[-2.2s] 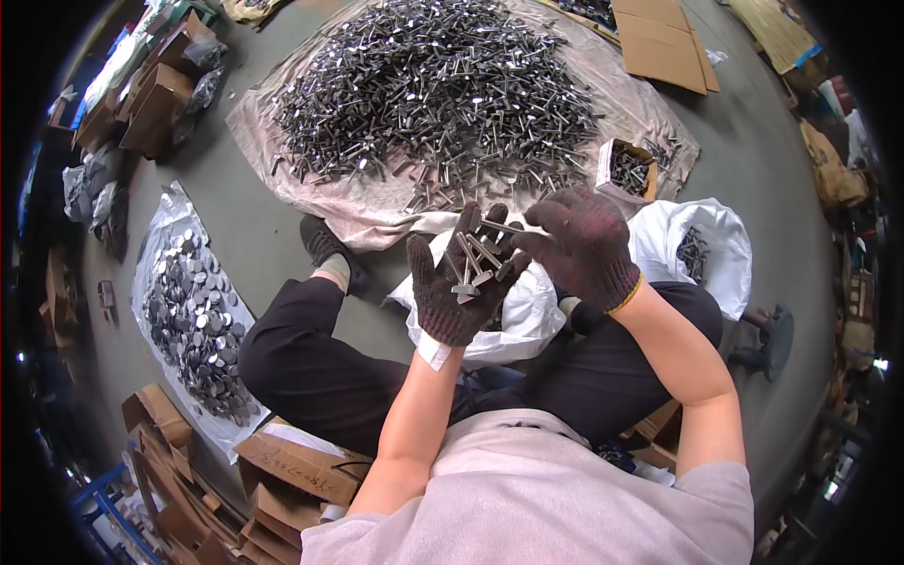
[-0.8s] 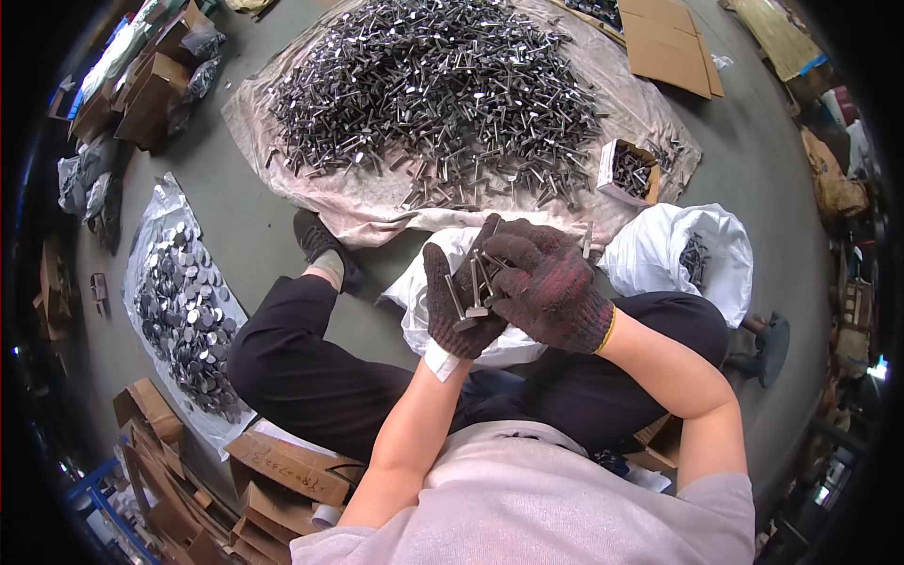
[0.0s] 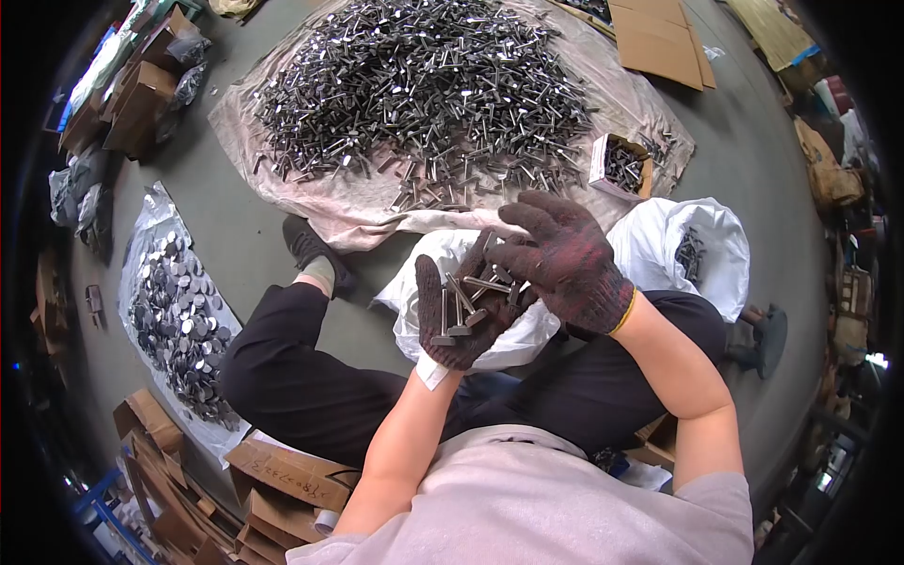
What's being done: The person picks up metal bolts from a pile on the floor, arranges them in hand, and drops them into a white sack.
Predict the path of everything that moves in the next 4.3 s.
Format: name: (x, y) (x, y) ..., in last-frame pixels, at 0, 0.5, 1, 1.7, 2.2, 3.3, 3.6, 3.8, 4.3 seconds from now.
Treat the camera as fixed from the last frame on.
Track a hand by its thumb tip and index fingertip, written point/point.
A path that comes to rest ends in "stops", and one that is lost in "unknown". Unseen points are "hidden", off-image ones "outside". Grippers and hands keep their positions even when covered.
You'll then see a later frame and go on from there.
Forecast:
handful of metal T-bolts: (473, 297) (476, 307) (472, 305) (463, 301) (464, 291) (458, 276) (457, 276) (454, 282) hidden
left hand: (420, 253)/(497, 230) (425, 255)/(509, 238) (423, 259)/(503, 240) (417, 267)/(479, 246) (421, 262)/(477, 241) (419, 252)/(469, 228) (406, 251)/(460, 222) (405, 259)/(459, 229) (469, 233)/(462, 212)
right hand: (520, 267)/(500, 244) (526, 299)/(497, 282) (523, 293)/(513, 276) (516, 283)/(521, 271) (529, 255)/(526, 244) (527, 231)/(524, 203) (490, 240)/(506, 199) (495, 236)/(515, 205) (494, 233)/(442, 226)

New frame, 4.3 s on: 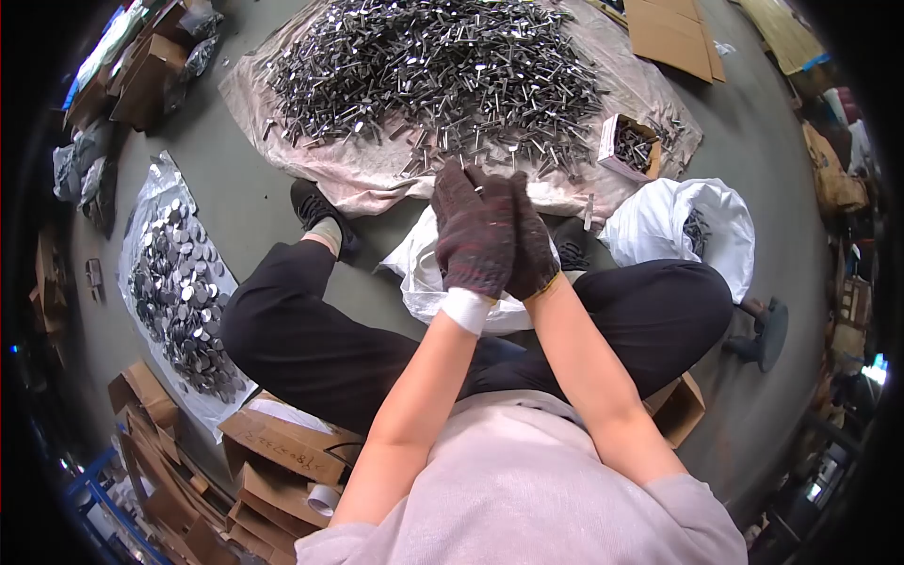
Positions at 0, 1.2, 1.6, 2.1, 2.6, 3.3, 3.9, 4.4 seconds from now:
handful of metal T-bolts: hidden hidden hidden hidden hidden hidden (445, 154) (426, 125)
left hand: (485, 184)/(477, 168) (390, 228)/(392, 218) (373, 183)/(372, 178) (455, 137)/(431, 124) (467, 137)/(442, 119) (463, 173)/(463, 152) (455, 181)/(457, 162) (415, 109)/(422, 114)
right hand: (510, 182)/(458, 175) (582, 205)/(517, 196) (577, 188)/(556, 181) (588, 167)/(588, 143) (589, 162)/(585, 138) (594, 170)/(588, 144) (590, 171)/(586, 154) (595, 175)/(588, 154)

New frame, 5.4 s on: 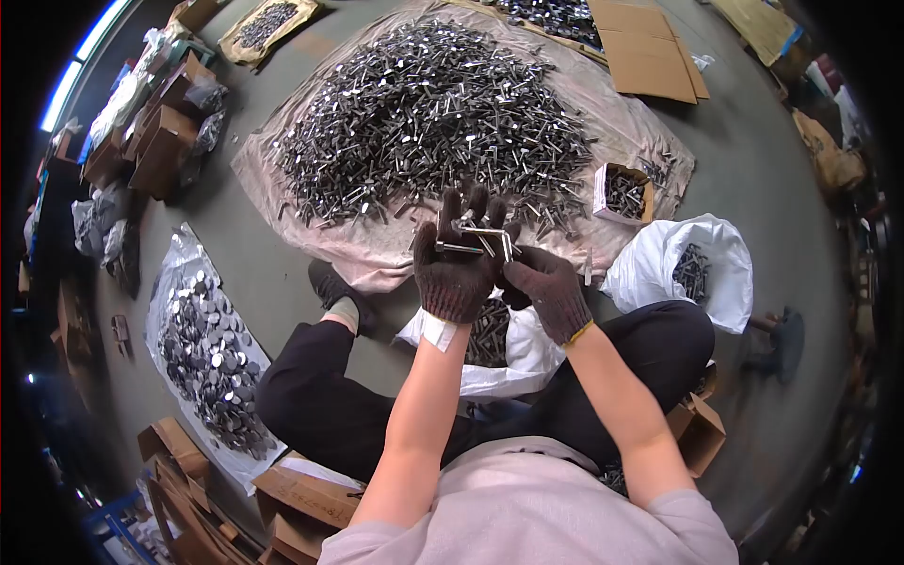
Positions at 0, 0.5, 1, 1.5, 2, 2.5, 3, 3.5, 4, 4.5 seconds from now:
handful of metal T-bolts: (477, 239) (453, 322) (452, 343) (456, 342) (456, 342) (457, 347) (473, 338) (489, 329) (504, 321) (509, 323)
left hand: (424, 224)/(450, 190) (417, 302)/(448, 269) (413, 318)/(448, 285) (411, 322)/(449, 287) (413, 325)/(452, 291) (417, 327)/(455, 292) unknown
right hand: (509, 266)/(503, 259) (477, 345)/(479, 322) (488, 347)/(491, 339) (491, 360)/(504, 343) (490, 359)/(499, 357) (495, 360)/(502, 357) (522, 324)/(530, 306) (499, 282)/(461, 277) (532, 284)/(497, 271) (538, 287)/(504, 275)

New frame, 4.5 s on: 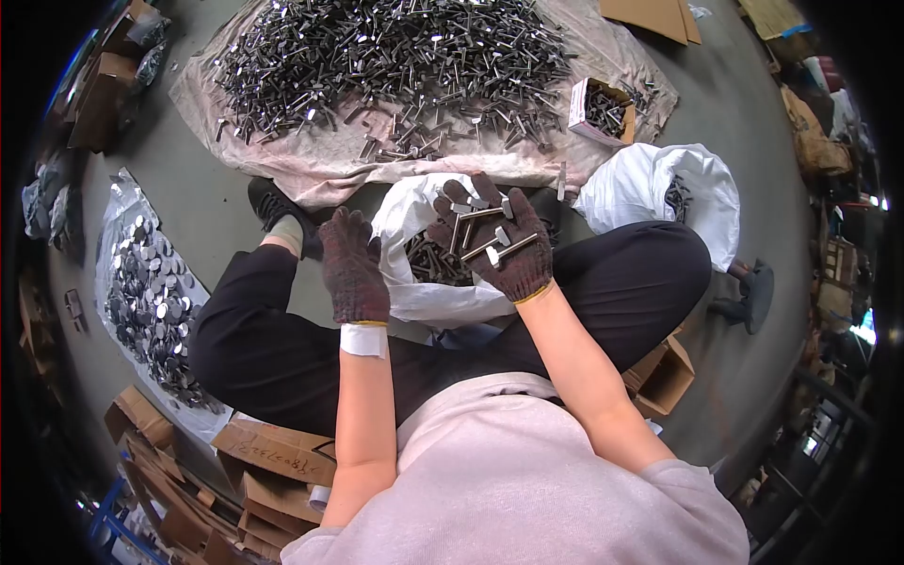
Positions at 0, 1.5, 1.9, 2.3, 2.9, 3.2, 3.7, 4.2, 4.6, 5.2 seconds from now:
handful of metal T-bolts: hidden hidden hidden hidden (372, 117) (395, 61) (427, 34) (439, 120) (432, 219) (432, 236)
left hand: (322, 221)/(341, 209) (403, 153)/(393, 133) (415, 157)/(406, 124) (424, 144)/(417, 130) (372, 99)/(374, 98) (367, 40)/(385, 34) (379, 11)/outside (364, 94)/(421, 56) (367, 187)/(444, 150) (358, 220)/(430, 172)
right hand: (521, 187)/(480, 171) (535, 168)/(529, 143) (533, 169)/(527, 140) (533, 172)/(526, 143) (536, 170)/(533, 145) (529, 170)/(527, 146) (516, 140)/(518, 113) (478, 162)/(490, 134) (442, 256)/(437, 236) (460, 243)/(477, 248)

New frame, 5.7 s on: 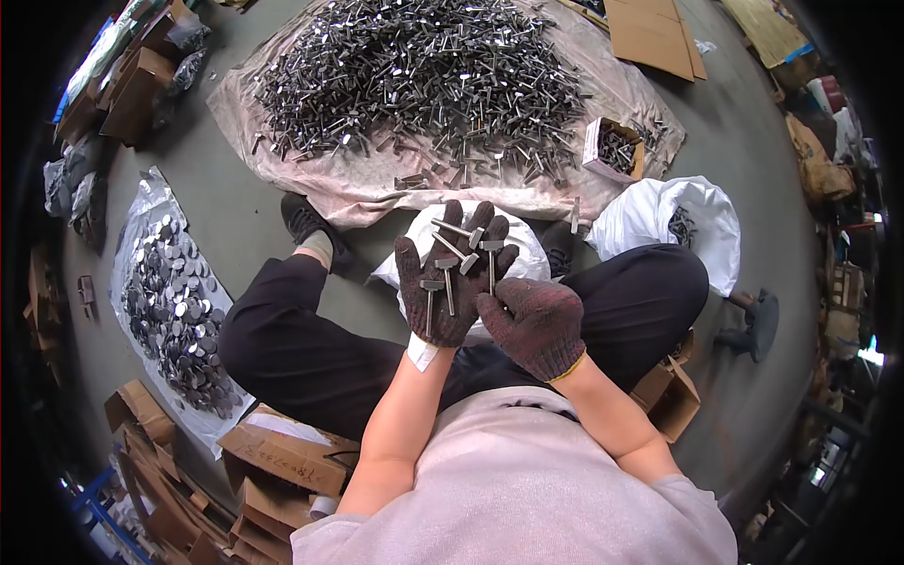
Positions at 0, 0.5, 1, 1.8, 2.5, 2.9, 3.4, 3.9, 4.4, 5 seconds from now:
handful of metal T-bolts: (460, 264) (462, 267) (464, 269) (511, 234) (519, 245) (519, 251) hidden hidden hidden hidden
handful of metal T-bolts: hidden hidden hidden hidden hidden hidden hidden (413, 178) (423, 181) (455, 144)
right hand: (485, 297)/(505, 306) (497, 293)/(506, 298) (546, 249)/(548, 241) (559, 196)/(499, 177) (571, 211)/(511, 198) (567, 211)/(507, 202) (553, 174)/(534, 178) (554, 195)/(555, 173) (555, 195)/(553, 169) (562, 188)/(565, 171)

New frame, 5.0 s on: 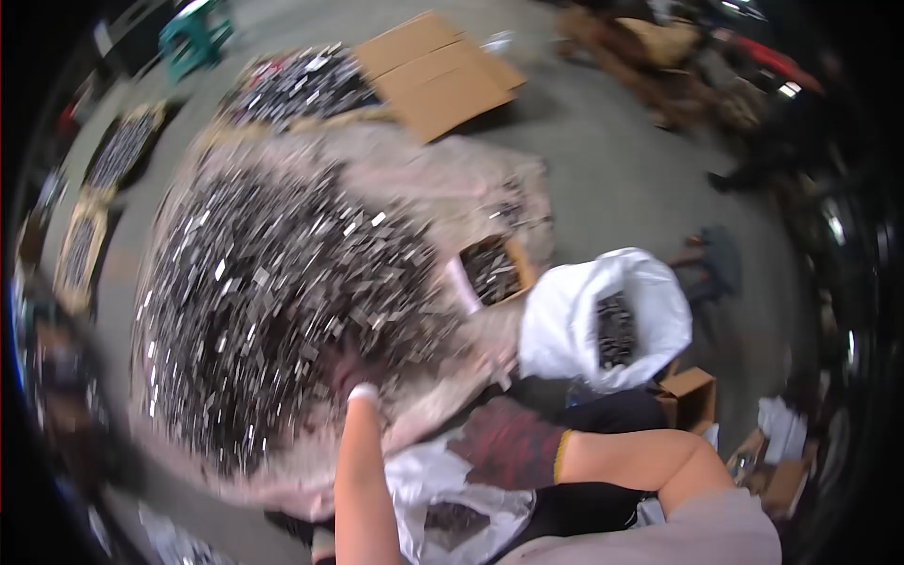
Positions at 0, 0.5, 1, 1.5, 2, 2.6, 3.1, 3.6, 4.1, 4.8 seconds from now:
handful of metal T-bolts: (348, 400) (348, 351) (338, 398) (321, 396) (326, 412) (351, 459) outside outside outside outside
left hand: (387, 351)/(345, 329) (369, 366)/(346, 347) (323, 380)/(328, 371) (295, 380)/(299, 366) (296, 398)/(302, 380) (305, 452)/(304, 440) outside outside outside outside
right hand: (472, 478)/(463, 445) (476, 477)/(466, 443) (473, 483)/(466, 454) (457, 493)/(453, 464) (449, 499)/(441, 472) (454, 501)/(444, 471) outside/(433, 544) outside outside outside

